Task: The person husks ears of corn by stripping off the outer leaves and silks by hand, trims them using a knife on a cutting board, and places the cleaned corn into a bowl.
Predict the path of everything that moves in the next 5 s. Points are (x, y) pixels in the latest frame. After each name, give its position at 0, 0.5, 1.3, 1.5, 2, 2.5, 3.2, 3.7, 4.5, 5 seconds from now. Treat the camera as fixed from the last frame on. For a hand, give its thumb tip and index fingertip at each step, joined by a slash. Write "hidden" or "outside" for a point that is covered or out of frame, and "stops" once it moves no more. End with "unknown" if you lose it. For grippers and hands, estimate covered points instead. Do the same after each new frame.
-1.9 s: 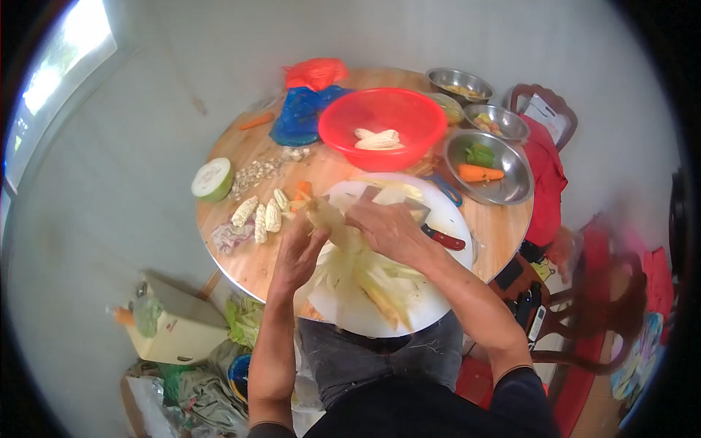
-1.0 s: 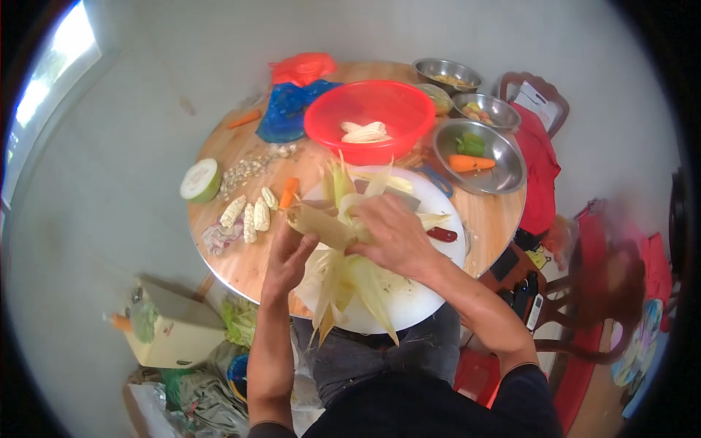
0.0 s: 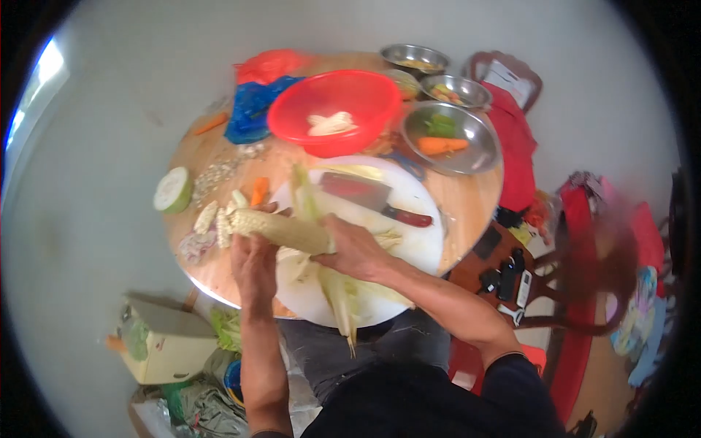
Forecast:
pale ear of corn: (280, 230) (274, 256) (266, 268) (268, 267) (277, 261) (281, 258) (281, 260) (284, 259) (276, 260) (270, 264)
bunch of corn husks: (334, 274) (331, 268) (310, 276) (314, 272) (318, 271) (328, 268) (324, 268) (326, 264) (317, 269) (314, 270)
smartphone: (486, 242) (486, 242) (496, 237) (495, 237) (488, 244) (490, 261) (497, 254) (498, 251) (511, 233) (504, 238)
left hand: (254, 232)/(261, 208) (249, 256)/(252, 241) (246, 268)/(248, 256) (250, 269)/(249, 258) (257, 263)/(260, 247) (265, 260)/(268, 243) (264, 261)/(266, 245) (260, 261)/(273, 243) (252, 262)/(263, 246) (252, 264)/(255, 253)
right hand: (319, 264)/(324, 222) (546, 206)/(533, 216) (492, 242)/(499, 245) (492, 240)/(498, 243) (476, 246)/(493, 252) (479, 267)/(503, 262) (487, 261)/(523, 251) (488, 254)/(529, 242) (498, 231)/(519, 240) (482, 247)/(490, 247)

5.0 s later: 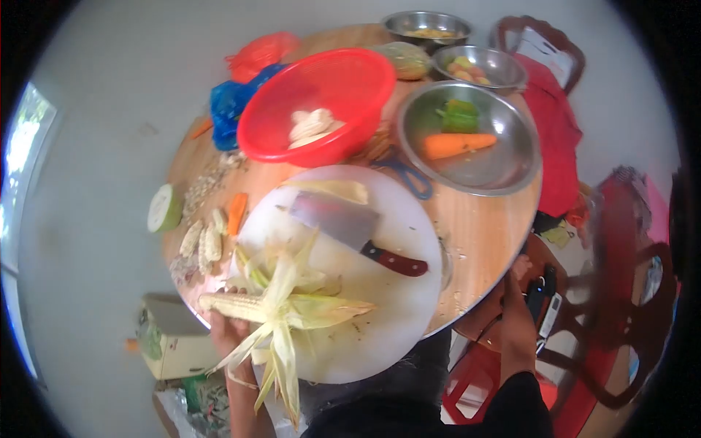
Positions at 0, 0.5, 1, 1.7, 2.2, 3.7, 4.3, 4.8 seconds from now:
pale ear of corn: (235, 306) (217, 311) (215, 320) (243, 280) (257, 276) (217, 291) (207, 289) (208, 280)
bunch of corn husks: (285, 310) (294, 316) (279, 348) (312, 324) (321, 325) (313, 338) (301, 333) (306, 317)
smartphone: (533, 263) (520, 270) (508, 276) stops
left hand: (213, 309)/(222, 291) (192, 323)/(196, 293) (212, 319)/(209, 291) (181, 292)/(194, 288) (245, 306)/(242, 305) (190, 278)/(202, 269) (185, 285)/(203, 268) (202, 285)/(197, 277)
right hand: (512, 256)/(521, 256) (538, 245)/(550, 245) (231, 356)/(209, 309) (254, 324)/(260, 285) (260, 323)/(264, 286) (259, 343)/(255, 302) (247, 315)/(255, 291) (256, 299)/(270, 290)

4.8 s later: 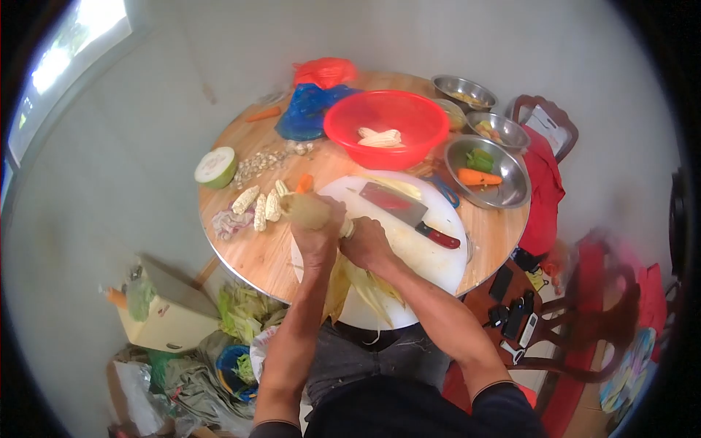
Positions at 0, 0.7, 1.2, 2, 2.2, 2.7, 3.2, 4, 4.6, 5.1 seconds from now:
pale ear of corn: (312, 212) (266, 218) (209, 232) (146, 309) (183, 308) (226, 303) (188, 314) (211, 320) (247, 285) (326, 267)
bunch of corn husks: (356, 279) (352, 285) (310, 287) (217, 305) (237, 302) stops
left hand: (332, 202)/(323, 198) (262, 196)/(273, 195) (227, 225)/(224, 218) (137, 297)/(143, 296) (167, 299)/(179, 297) (206, 291)/(223, 289) (171, 301)/(185, 300) (197, 308)/(211, 308) (230, 282)/(252, 266) (272, 234)/(291, 230)
right hand: (338, 243)/(348, 240) (331, 260)/(331, 251) (251, 272)/(244, 258) (210, 269)/(220, 239) (215, 299)/(224, 288) (246, 325)/(257, 323) (263, 346)/(248, 323) (255, 324)/(250, 315) (265, 313)/(266, 274) (348, 289)/(334, 278)

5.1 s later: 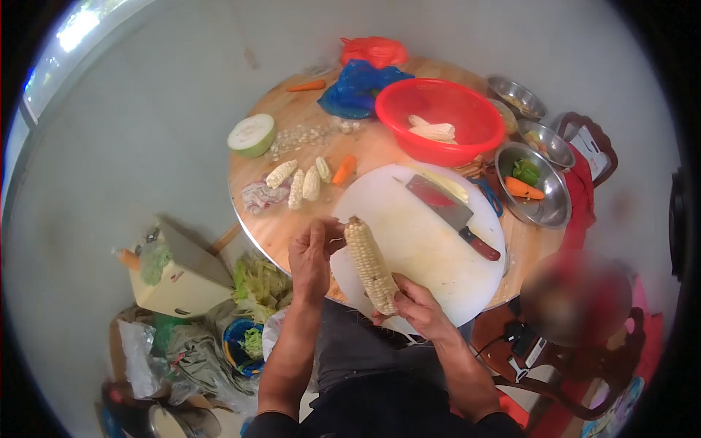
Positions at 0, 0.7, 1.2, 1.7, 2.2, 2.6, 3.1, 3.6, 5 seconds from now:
pale ear of corn: (370, 265) (417, 256) (428, 267) (401, 270) (416, 266) (434, 268) (400, 273) (392, 279) (325, 278)
cleaver with red handle: (449, 211) (449, 211) (449, 211) (449, 211) (449, 211) (449, 211) (444, 208) (408, 248) (387, 289)
left hand: (316, 221)/(337, 219) (380, 251)/(378, 263) (304, 219)/(319, 231) (386, 247)/(399, 235) (428, 281)/(418, 241) (441, 289)/(438, 249) (402, 294)/(401, 260) (396, 292)/(388, 271) (339, 277)/(332, 266)
right hand: (392, 294)/(375, 278) (443, 280)/(412, 276) (455, 285)/(418, 289) (430, 284)/(393, 290) (441, 281)/(446, 261) (456, 273)/(460, 251) (470, 235)/(465, 220) (441, 280)/(443, 284) (426, 318)/(428, 311)

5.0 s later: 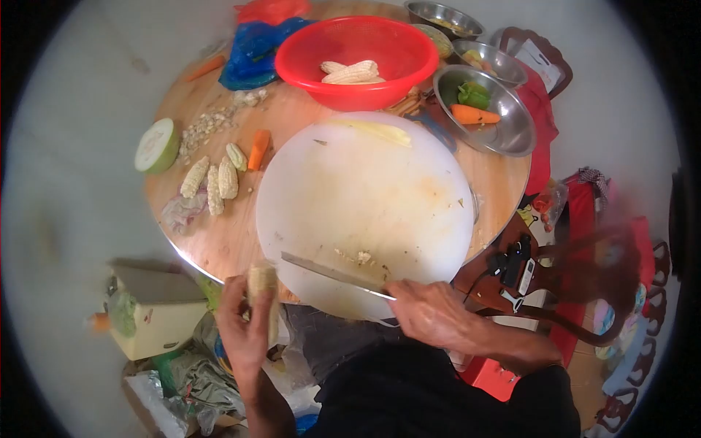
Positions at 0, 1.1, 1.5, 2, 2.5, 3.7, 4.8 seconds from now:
pale ear of corn: (263, 298) (287, 252) (328, 240) (372, 84) (369, 74) stops
cleaver with red handle: (342, 277) (430, 241) (403, 205) (420, 213) (420, 213) (400, 259) (193, 328)
left hand: (277, 293)/(266, 280) (259, 276)/(242, 244) (277, 251)/(272, 213) (329, 238)/(317, 211) (334, 267)/(343, 253) (331, 268)/(332, 236) (191, 344)/(185, 337)
right hand: (394, 305)/(395, 296) (445, 276)/(441, 281) (414, 241)/(425, 213) (385, 96)/(391, 85) (383, 76)/(389, 63) (422, 301)/(426, 291) (209, 349)/(215, 339)

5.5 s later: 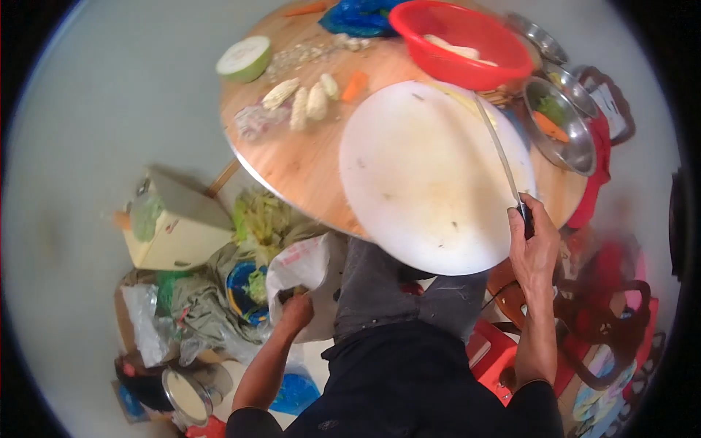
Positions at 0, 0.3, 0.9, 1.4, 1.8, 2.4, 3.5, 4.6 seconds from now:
cleaver with red handle: (505, 166) (532, 183) (504, 157) (500, 158) (502, 165) stops
ear of corn in green husk: hidden hidden hidden hidden (285, 310) (408, 164) (498, 131) (405, 132)
left hand: (307, 307)/(307, 307) (303, 291)/(306, 285) (305, 288)/(307, 282) (303, 296)/(305, 289) (291, 316)/(297, 301) (384, 121)/(390, 114) (508, 167)/(486, 109) (375, 100)/(401, 100)
right hand: (514, 214)/(521, 200) (540, 228)/(548, 215) (513, 197)/(521, 182) (510, 197)/(515, 184) (472, 216)/(473, 198) (423, 216)/(435, 171) (525, 114)/(528, 113) (483, 237)/(479, 240)

